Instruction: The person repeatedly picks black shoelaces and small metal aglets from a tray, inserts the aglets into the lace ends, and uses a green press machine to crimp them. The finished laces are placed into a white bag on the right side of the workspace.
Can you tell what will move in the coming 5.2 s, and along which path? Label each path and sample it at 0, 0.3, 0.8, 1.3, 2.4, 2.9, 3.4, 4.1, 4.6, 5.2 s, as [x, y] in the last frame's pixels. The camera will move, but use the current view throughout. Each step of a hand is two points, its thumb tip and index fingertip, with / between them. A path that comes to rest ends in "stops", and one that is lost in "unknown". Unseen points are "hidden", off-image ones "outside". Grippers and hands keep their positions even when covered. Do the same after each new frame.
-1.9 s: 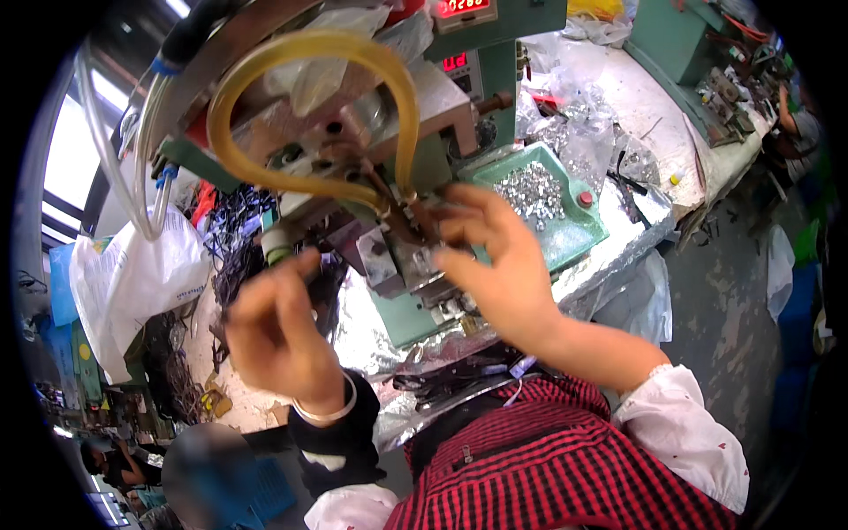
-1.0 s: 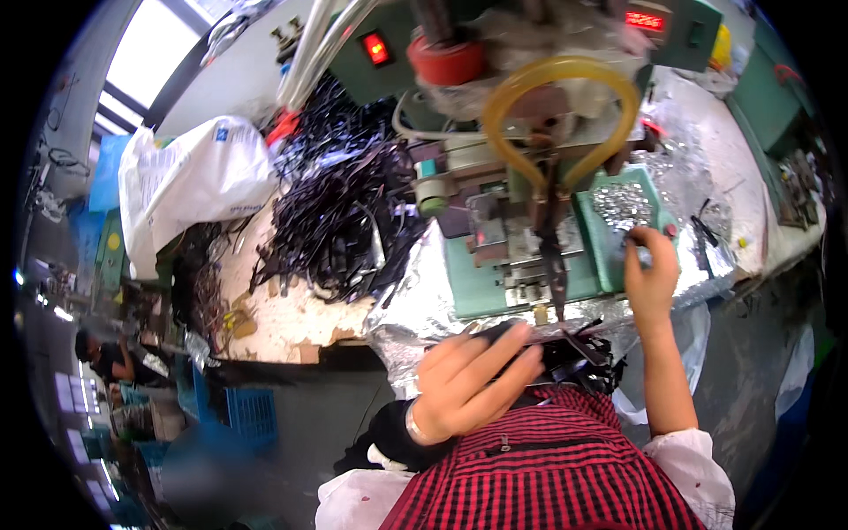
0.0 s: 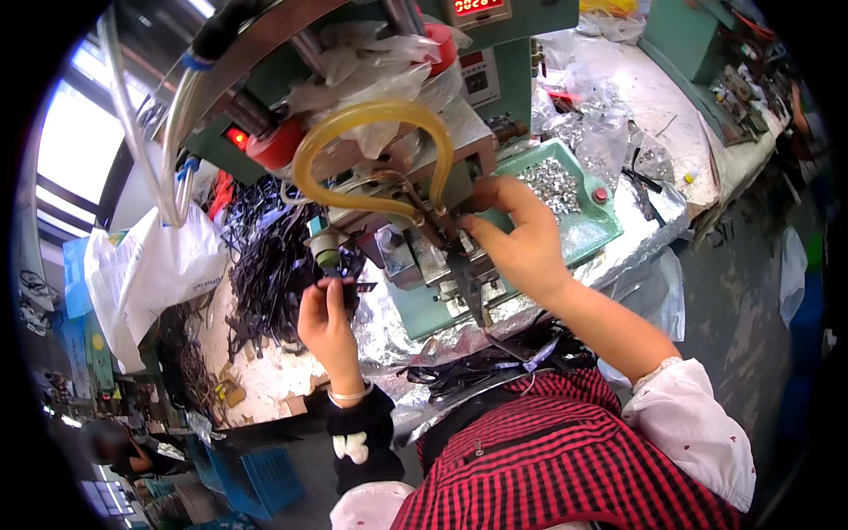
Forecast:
black flat shoelace: [347, 288] [321, 309] [491, 333] [490, 333] [483, 314] [483, 314] hidden hidden hidden hidden
black flat shoelace: hidden hidden hidden hidden [291, 303] [355, 297] [465, 283] [478, 310] stops
left hand: [330, 282]/[335, 283] [298, 299]/[306, 289] [486, 302]/[489, 298] [485, 299]/[486, 296] [304, 309]/[301, 312] [336, 299]/[336, 299] [470, 319]/[474, 313] [455, 475]/[473, 465] outside [335, 276]/[325, 275]
right hand: [474, 222]/[474, 194] [468, 229]/[477, 184] [551, 235]/[542, 210] [574, 214]/[573, 202] [605, 252]/[605, 240] [467, 228]/[475, 186] [488, 240]/[481, 174] [547, 242]/[552, 233] [561, 224]/[562, 213] [471, 224]/[475, 189]

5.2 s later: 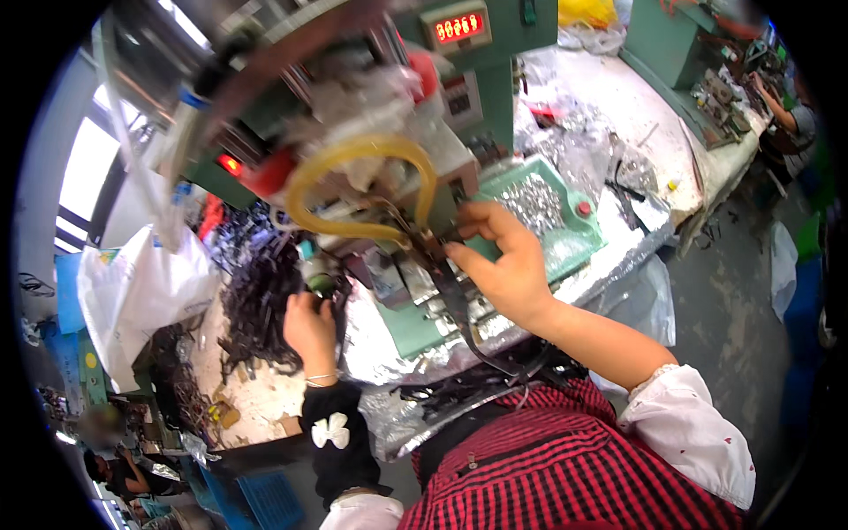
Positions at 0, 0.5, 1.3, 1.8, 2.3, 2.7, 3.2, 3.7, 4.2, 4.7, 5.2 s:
black flat shoelace: hidden [298, 303] [476, 354] [467, 338] [467, 338] [467, 338] hidden hidden hidden hidden hidden
black flat shoelace: hidden hidden hidden hidden [301, 303] [321, 336] [364, 345] [292, 300] [465, 342] [474, 348] [466, 323]
left hand: [324, 301]/[314, 300] [303, 311]/[296, 307] [472, 328]/[473, 324] [297, 348]/[289, 338] [309, 311]/[305, 305] [289, 327]/[310, 326] [335, 341]/[354, 341] [282, 297]/[284, 279] [463, 320]/[463, 320] [464, 324]/[467, 316] outside
right hand: [453, 246]/[455, 211] [446, 286]/[444, 225] [551, 248]/[551, 239] [543, 236]/[548, 232] [566, 242]/[566, 226] [509, 245]/[500, 233] [465, 252]/[461, 243] [434, 260]/[440, 241] [515, 232]/[505, 196] [552, 240]/[553, 232] [545, 229]/[539, 221]

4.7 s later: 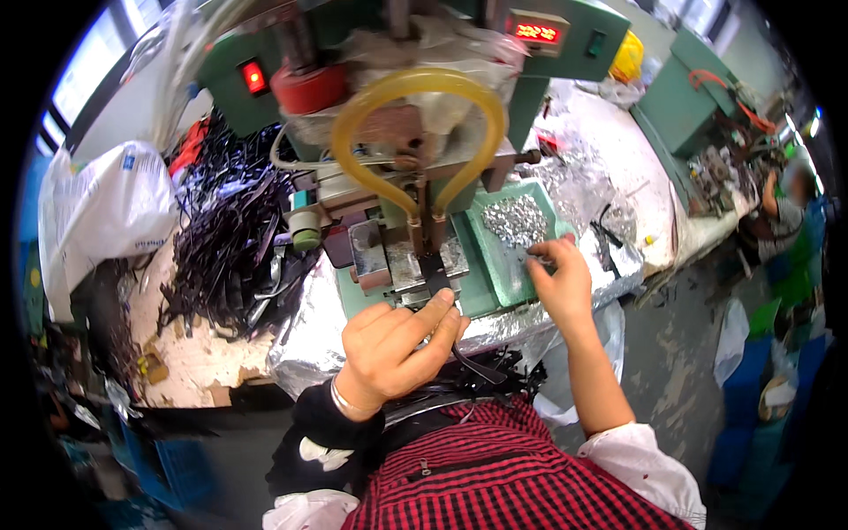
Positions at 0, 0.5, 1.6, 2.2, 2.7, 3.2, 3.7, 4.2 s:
black flat shoelace: [454, 350] [453, 322] [453, 322] hidden hidden hidden hidden hidden
black flat shoelace: hidden hidden [269, 297] [370, 338] [291, 300] [284, 325] [291, 238] [389, 280]
right hand: [533, 262]/[537, 255] [532, 250]/[529, 240] [440, 249]/[463, 203] [489, 242]/[490, 224] [517, 245]/[520, 235] [523, 259]/[522, 255] [425, 255]/[439, 225] [433, 273]/[451, 210]

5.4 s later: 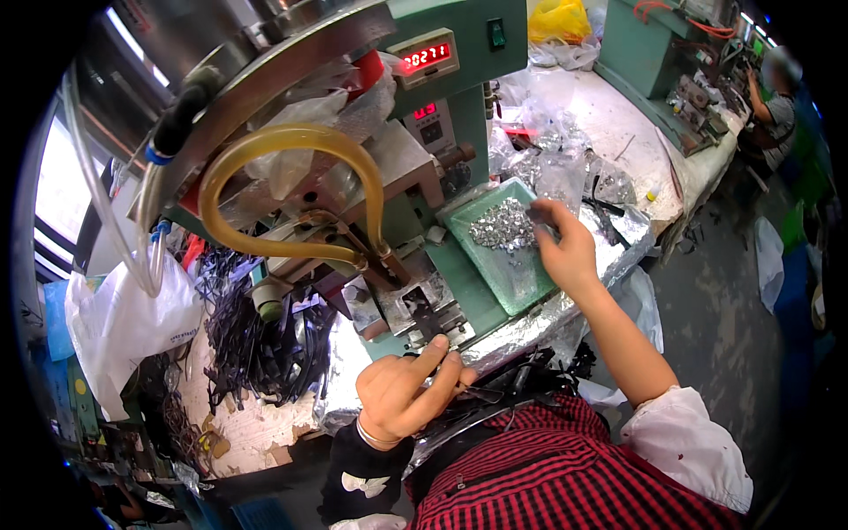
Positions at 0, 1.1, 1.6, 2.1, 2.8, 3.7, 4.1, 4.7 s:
black flat shoelace: [458, 380] [447, 364] [447, 364] hidden hidden hidden hidden hidden
black flat shoelace: hidden [306, 368] [275, 350] [381, 325] [459, 379] [453, 366] [453, 366] hidden
black flat shoelace: hidden hidden hidden hidden hidden hidden [300, 329] [333, 318]
left hand: [463, 365]/[455, 358] [310, 369]/[302, 365] [278, 345]/[278, 347] [383, 353]/[380, 347] [449, 348]/[452, 342] [299, 338]/[292, 326] [296, 333]/[303, 326] [324, 345]/[315, 338]
right hand: [543, 235]/[533, 217] [551, 268]/[547, 260] [433, 282]/[435, 250] [435, 322]/[422, 264] [533, 259]/[533, 246] [565, 257]/[561, 248] [460, 266]/[452, 245] [426, 329]/[420, 251]

